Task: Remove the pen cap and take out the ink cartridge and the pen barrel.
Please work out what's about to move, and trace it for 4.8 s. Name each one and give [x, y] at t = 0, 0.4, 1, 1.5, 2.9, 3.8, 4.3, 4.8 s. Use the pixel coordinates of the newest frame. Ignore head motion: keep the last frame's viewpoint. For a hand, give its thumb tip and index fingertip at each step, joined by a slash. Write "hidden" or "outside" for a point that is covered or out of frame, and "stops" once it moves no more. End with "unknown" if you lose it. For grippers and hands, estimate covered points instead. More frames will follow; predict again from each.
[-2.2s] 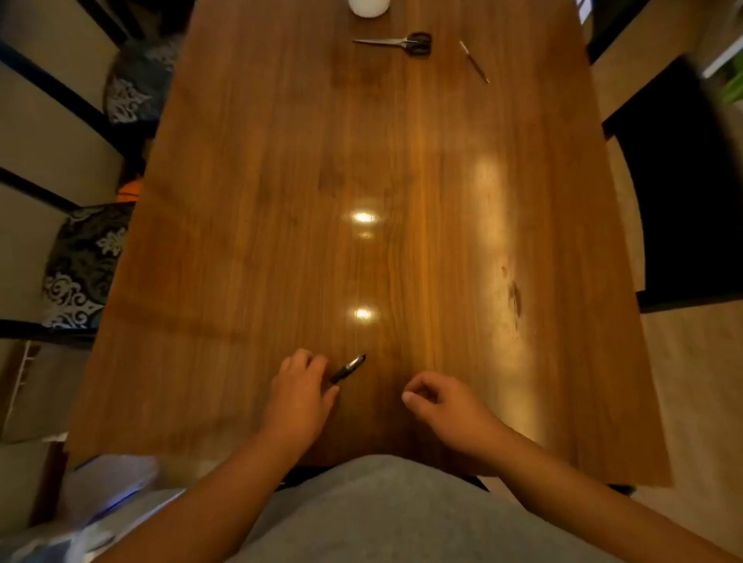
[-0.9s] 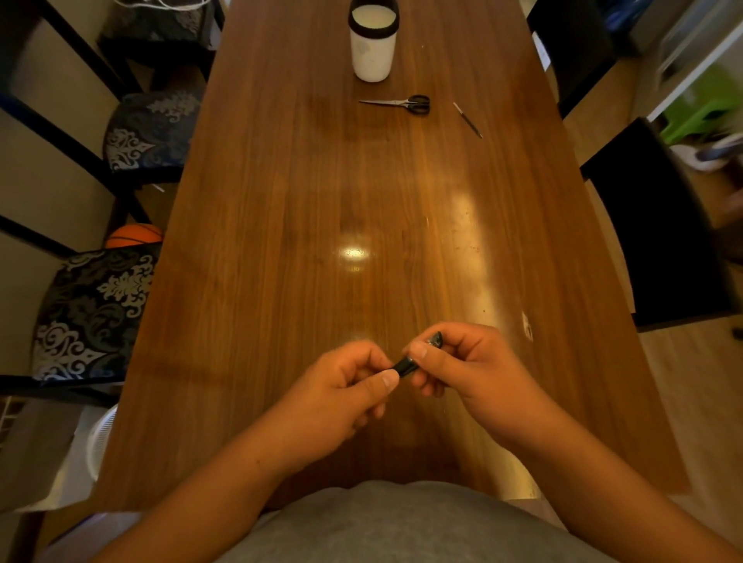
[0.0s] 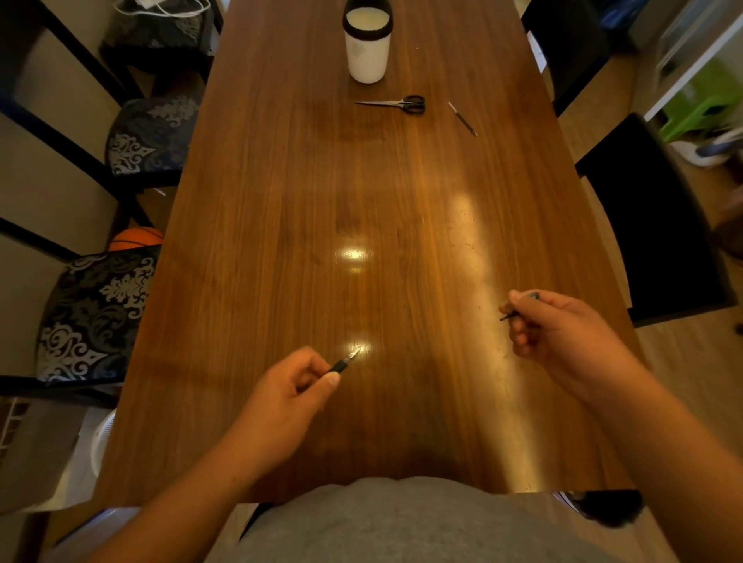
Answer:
clear pen barrel with black grip: [339, 367] [328, 371] [341, 389] [377, 404] [370, 397] [368, 395] [363, 382] [356, 375]
black pen cap: [519, 306] [472, 372] [460, 382] hidden hidden hidden hidden hidden
small metal pen tip cone: [354, 353] [340, 354] [353, 371] [400, 394] [395, 384] [395, 379] [407, 349] [417, 353]
left hand: [335, 376]/[334, 387] [323, 374]/[325, 383] [337, 395]/[341, 400] [376, 413]/[377, 406] [368, 406]/[370, 396] [365, 403]/[368, 400] [359, 391]/[363, 390] [353, 383]/[358, 379]
right hand: [508, 294]/[503, 310] [459, 365]/[470, 372] [450, 387]/[459, 378] [397, 379]/[402, 402] [389, 390]/[388, 384] [392, 381]/[391, 382] [408, 352]/[403, 352] [422, 356]/[423, 357]

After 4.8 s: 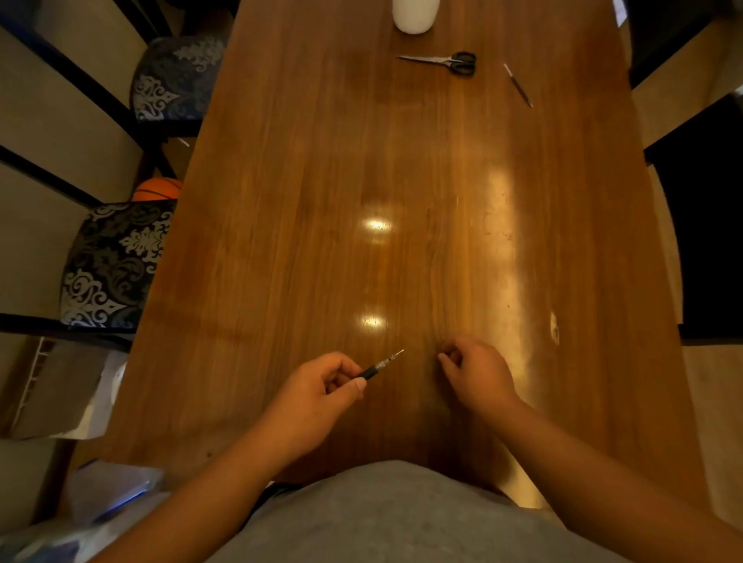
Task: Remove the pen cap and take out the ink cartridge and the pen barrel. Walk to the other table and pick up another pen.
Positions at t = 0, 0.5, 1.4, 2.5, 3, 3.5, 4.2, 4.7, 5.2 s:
clear pen barrel with black grip: [367, 374] [372, 373] [379, 403] [328, 388] [318, 379] [350, 356] [365, 343] [360, 362] [360, 362]
clear empty ink cartridge: [395, 355] [397, 355] [408, 382] [396, 362] stops
left hand: [362, 381]/[369, 378] [366, 379]/[374, 378] [373, 411]/[375, 415] [325, 393]/[330, 396] [310, 392]/[319, 392] [350, 364]/[341, 374] [367, 353]/[354, 359] [369, 430]/[360, 440] outside
right hand: [440, 354]/[441, 355] [437, 357]/[444, 352] [407, 388]/[401, 388] [396, 342]/[403, 356] [398, 340]/[413, 354] [503, 416]/[527, 379] [502, 424]/[530, 386] [491, 506]/[496, 500] outside

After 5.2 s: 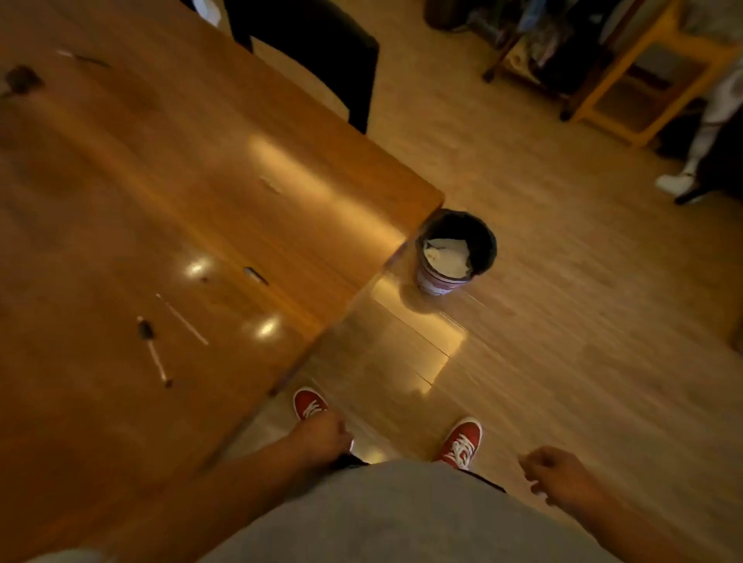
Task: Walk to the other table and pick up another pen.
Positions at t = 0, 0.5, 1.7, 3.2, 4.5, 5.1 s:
left hand: [353, 438]/[347, 445] [489, 381]/[484, 393] [639, 122]/[629, 134] outside outside outside
right hand: [520, 462]/[527, 477] [680, 487]/[687, 503] outside outside outside outside

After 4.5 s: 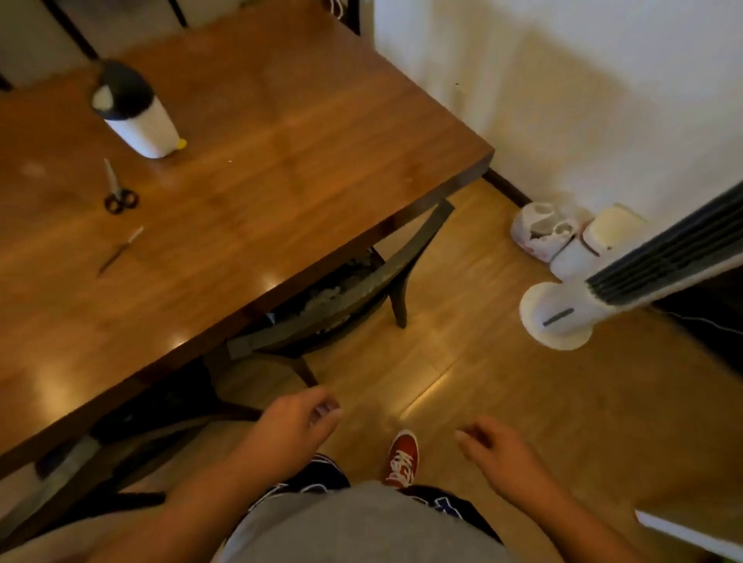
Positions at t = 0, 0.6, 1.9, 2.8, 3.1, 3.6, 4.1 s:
black ink cartridge: [120, 251] [120, 251] [142, 248] [378, 372] [339, 453] outside outside
left hand: [344, 412]/[344, 412] [189, 283]/[168, 280] [156, 292]/[111, 294] [284, 469]/[283, 468] outside outside outside
right hand: [455, 435]/[453, 434] [232, 246]/[234, 247] [145, 244]/[143, 245] [378, 381]/[382, 395] [342, 462]/[349, 475] outside outside

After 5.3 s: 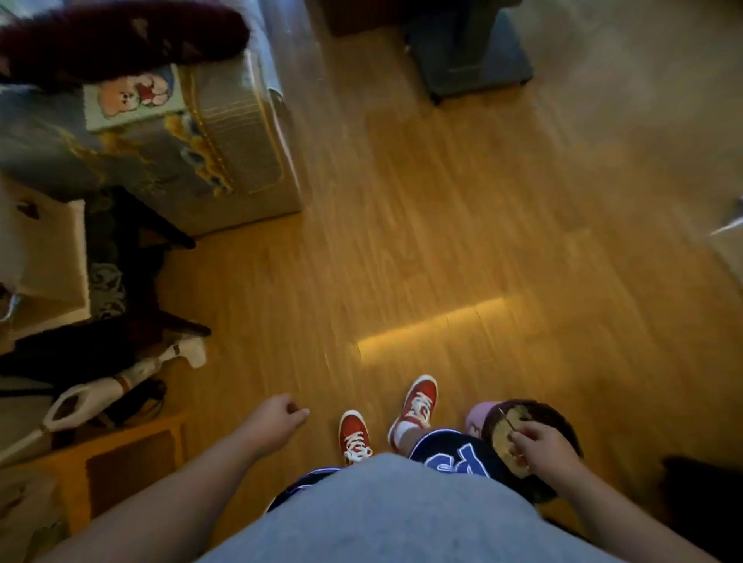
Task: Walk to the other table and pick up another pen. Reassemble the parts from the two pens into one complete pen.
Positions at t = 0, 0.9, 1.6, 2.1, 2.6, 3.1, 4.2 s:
black ink cartridge: [514, 430] [596, 235] [698, 287] outside outside outside outside
left hand: [309, 410]/[299, 418] [439, 197]/[428, 204] [675, 133]/[664, 132] outside outside outside outside
right hand: [511, 435]/[507, 432] [593, 244]/[590, 244] [690, 290]/[682, 285] outside outside outside outside

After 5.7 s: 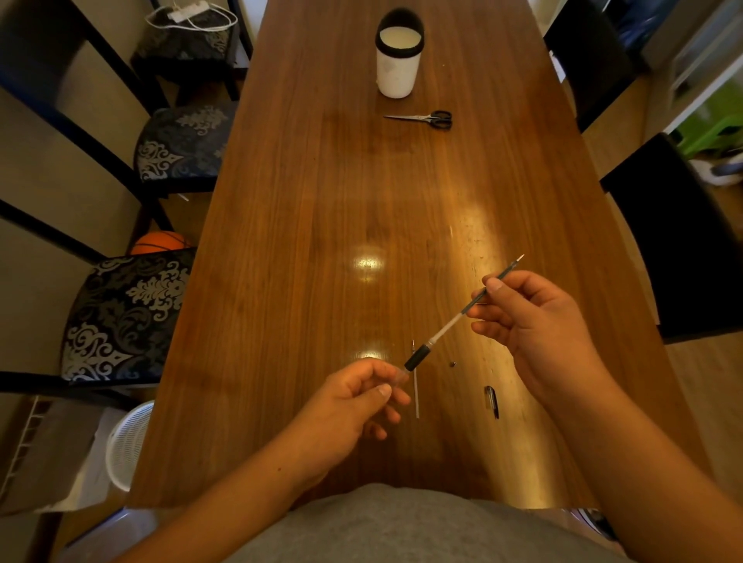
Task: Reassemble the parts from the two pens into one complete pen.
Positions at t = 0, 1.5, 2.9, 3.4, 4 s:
clear pen barrel with black grip: [410, 364] [405, 365] [371, 387] [380, 376] [410, 370]
small metal pen tip cone: [452, 364] hidden hidden [447, 348] [456, 326]
black ink cartridge: [484, 293] [450, 325] [393, 360] [402, 346] [438, 342]
left hand: [386, 386]/[409, 379] [388, 376]/[407, 371] [358, 401]/[368, 396] [367, 390]/[377, 383] [394, 384]/[410, 374]
right hand: [489, 281]/[482, 282] [448, 322]/[454, 312] [446, 366]/[447, 361] [442, 350]/[442, 347] [446, 331]/[447, 330]

